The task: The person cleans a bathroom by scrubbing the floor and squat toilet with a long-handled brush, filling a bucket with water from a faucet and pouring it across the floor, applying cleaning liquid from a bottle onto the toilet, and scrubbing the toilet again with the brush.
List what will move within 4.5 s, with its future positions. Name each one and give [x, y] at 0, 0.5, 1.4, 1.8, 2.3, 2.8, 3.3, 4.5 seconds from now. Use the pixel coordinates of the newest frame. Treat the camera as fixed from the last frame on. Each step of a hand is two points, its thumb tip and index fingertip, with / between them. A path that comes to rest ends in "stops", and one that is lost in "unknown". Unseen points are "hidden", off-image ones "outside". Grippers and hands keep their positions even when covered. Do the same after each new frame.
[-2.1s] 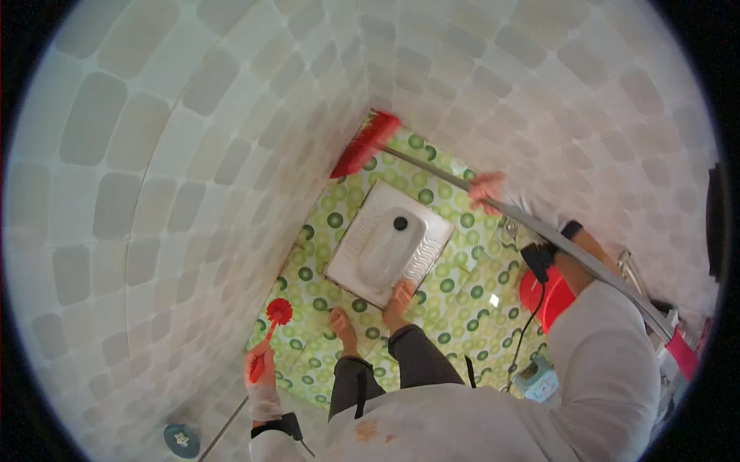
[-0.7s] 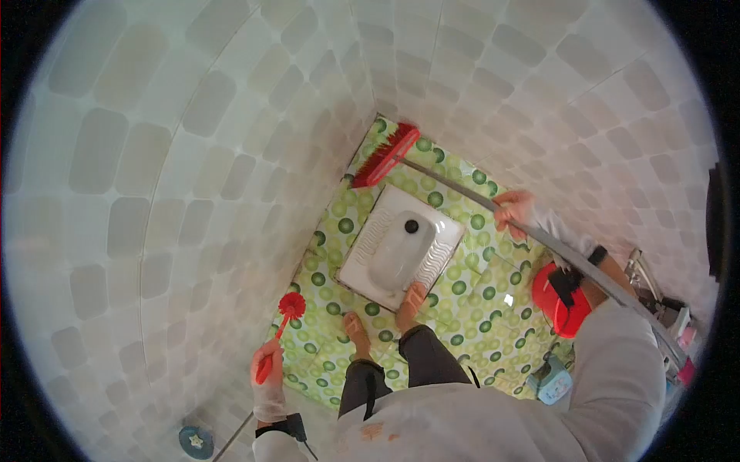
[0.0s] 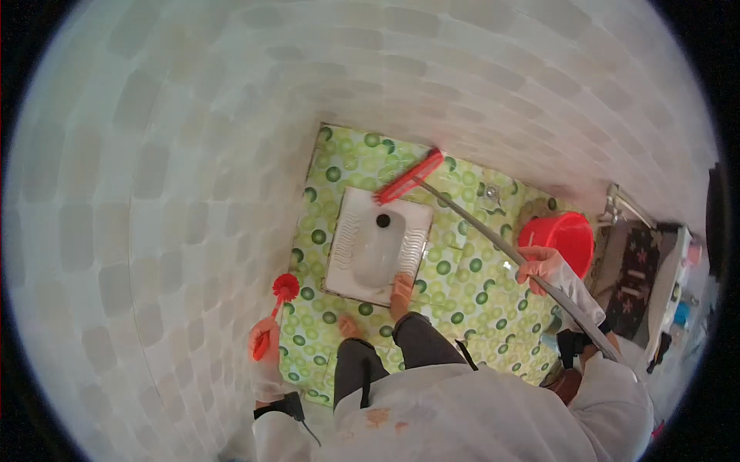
long-handled red floor brush: [520, 261] [502, 297] [473, 254] [447, 295] [501, 333] [445, 450] [478, 427] [436, 455]
small red toilet brush: [275, 312] [300, 185] [316, 116] stops
left hand: [275, 327]/[274, 323] [297, 180]/[296, 176] [309, 89]/[310, 97] [304, 86]/[305, 94] [294, 152]/[292, 159] [345, 277]/[342, 278] [345, 321]/[340, 315] [298, 354]/[298, 351]
right hand: [526, 262]/[520, 250] [509, 306]/[505, 298] [475, 285]/[474, 287] [449, 313]/[450, 318] [503, 351]/[499, 345] [443, 458]/[441, 457] [495, 404]/[493, 400] [459, 433]/[459, 428]

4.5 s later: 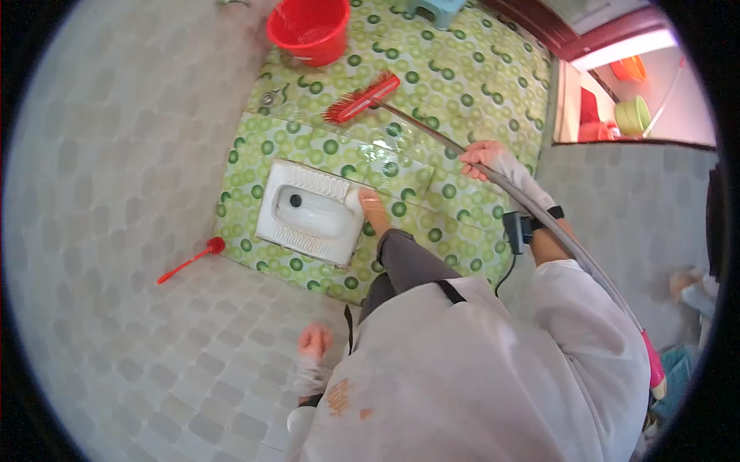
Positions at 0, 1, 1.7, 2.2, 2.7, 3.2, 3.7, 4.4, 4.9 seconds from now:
long-handled red floor brush: [509, 188] [578, 232] [571, 157] [610, 166] [636, 156] [635, 150] [647, 171] [636, 182] [627, 172]
left hand: [318, 327]/[320, 325] [349, 305]/[350, 305] [472, 217]/[460, 205] [575, 162]/[578, 153] [615, 168]/[615, 167] [621, 153]/[621, 149] [638, 173]/[635, 175] [645, 195]/[641, 194] [614, 180]/[608, 177]
right hand: [465, 152]/[466, 150] [567, 207]/[561, 206] [542, 115]/[535, 116] [681, 190]/[661, 203] unknown

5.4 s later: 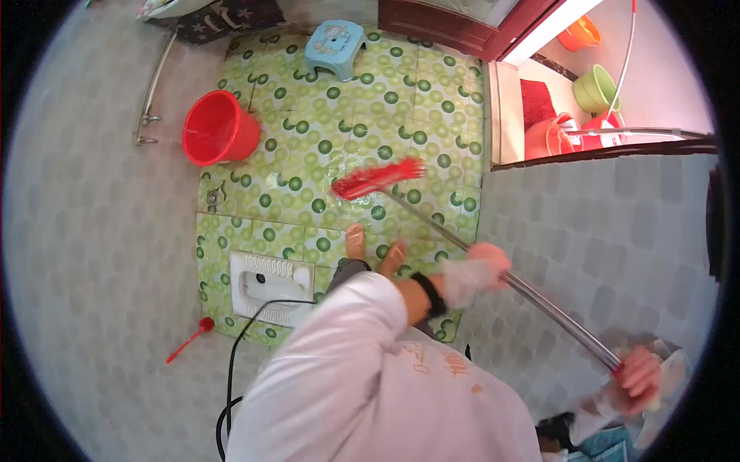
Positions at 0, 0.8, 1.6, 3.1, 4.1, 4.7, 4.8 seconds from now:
long-handled red floor brush: [503, 275] [394, 198] [283, 184] [129, 244] [154, 240] [166, 246] [170, 246]
red plastic bucket: [220, 129] [220, 129] [220, 129] [220, 129] [226, 123] [325, 173] [342, 185]
left hand: [505, 279]/[498, 273] [416, 202]/[415, 198] [317, 184]/[319, 180] [117, 261]/[121, 261] [117, 279]/[130, 281] stops
right hand: [650, 397]/[633, 393] [650, 243]/[623, 262] [605, 183]/[517, 200] [149, 121]/[152, 113] [226, 131]/[230, 131] [323, 185]/[324, 184] [345, 195]/[346, 195]

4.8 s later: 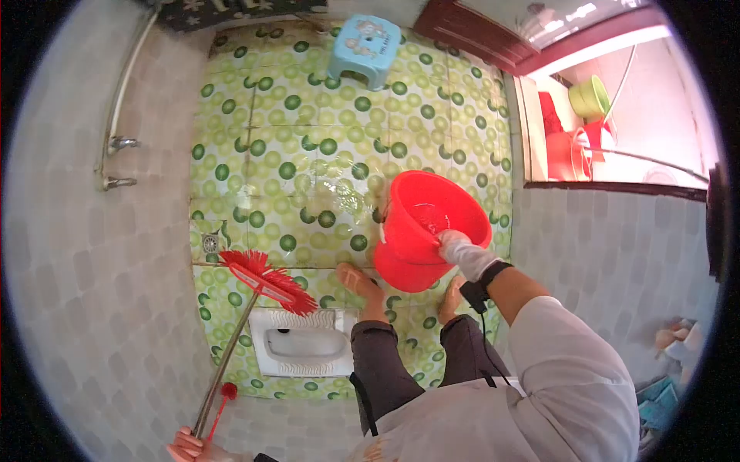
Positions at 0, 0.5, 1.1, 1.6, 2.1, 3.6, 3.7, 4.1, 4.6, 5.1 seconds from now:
long-handled red floor brush: [221, 367] [281, 371] [296, 391] [308, 396] [283, 383] [236, 401] [229, 402] [191, 399] [187, 395] [163, 426]
red plastic bucket: [429, 230] [474, 236] [479, 233] [481, 231] [490, 223] [451, 197] [446, 201] [395, 198] [322, 192] [358, 188]
left hand: [179, 457]/[189, 446] [238, 457]/[258, 460] [263, 459]/outside [279, 455]/[302, 458] outside/[263, 457] [215, 461]/outside [206, 457]/outside [169, 438]/[189, 453] [168, 440]/[184, 452] outside
right hand: [442, 244]/[438, 242] [500, 230]/[494, 224] [502, 218]/[498, 208] [507, 221]/[508, 214] [505, 193]/[510, 196] [448, 203]/[452, 186] [443, 206]/[448, 187] [404, 209]/[410, 189] [345, 210]/[347, 192] [395, 217]/[399, 196]

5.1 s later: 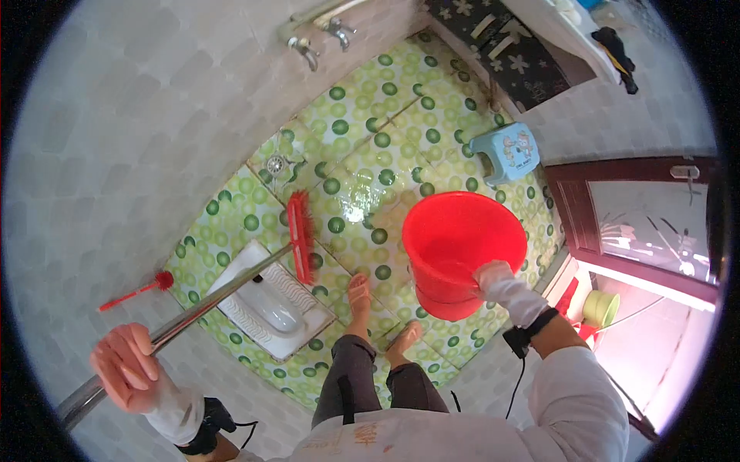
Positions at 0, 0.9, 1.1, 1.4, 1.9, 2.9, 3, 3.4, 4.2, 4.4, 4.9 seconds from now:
long-handled red floor brush: [185, 319] [375, 29] [336, 41] [226, 147] [184, 237] [185, 232] [176, 235] [169, 245] [186, 248] [183, 244] [168, 253]
red plastic bucket: [462, 252] [504, 354] [498, 345] [499, 285] [437, 138] [358, 108] [358, 108] [358, 108] [359, 100] [379, 109] [379, 109]
metal faucet handle: [345, 28] [345, 28] [345, 28] [345, 28] [345, 28] [345, 28] [342, 26] [352, 21] [309, 45] [309, 45] [340, 25]
left hand: [95, 348]/[123, 375] [458, 51]/[452, 66] [402, 42]/[398, 60] [237, 105]/[222, 150] [134, 240]/[142, 275] [141, 261]/[139, 289] [140, 266]/[137, 291] [138, 276]/[140, 294] [145, 280]/[142, 303] stops
right hand: [470, 290]/[481, 279] [503, 376]/[514, 376] [501, 369]/[512, 367] [507, 313]/[520, 308] [450, 179]/[448, 169] [340, 65]/[338, 50] [338, 41]/[339, 34] [362, 34]/[365, 27] [357, 134]/[366, 131] [348, 78]/[355, 64] [347, 34]/[350, 22]

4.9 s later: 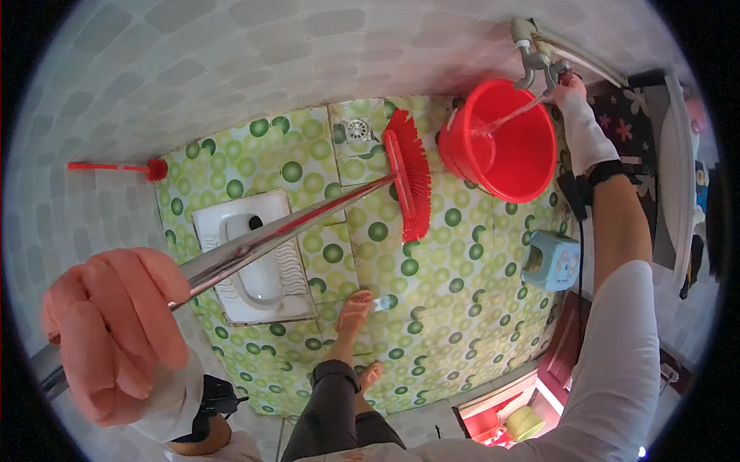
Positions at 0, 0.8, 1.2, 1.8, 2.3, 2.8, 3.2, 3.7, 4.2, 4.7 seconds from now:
long-handled red floor brush: [225, 259] hidden hidden outside outside outside outside outside outside outside

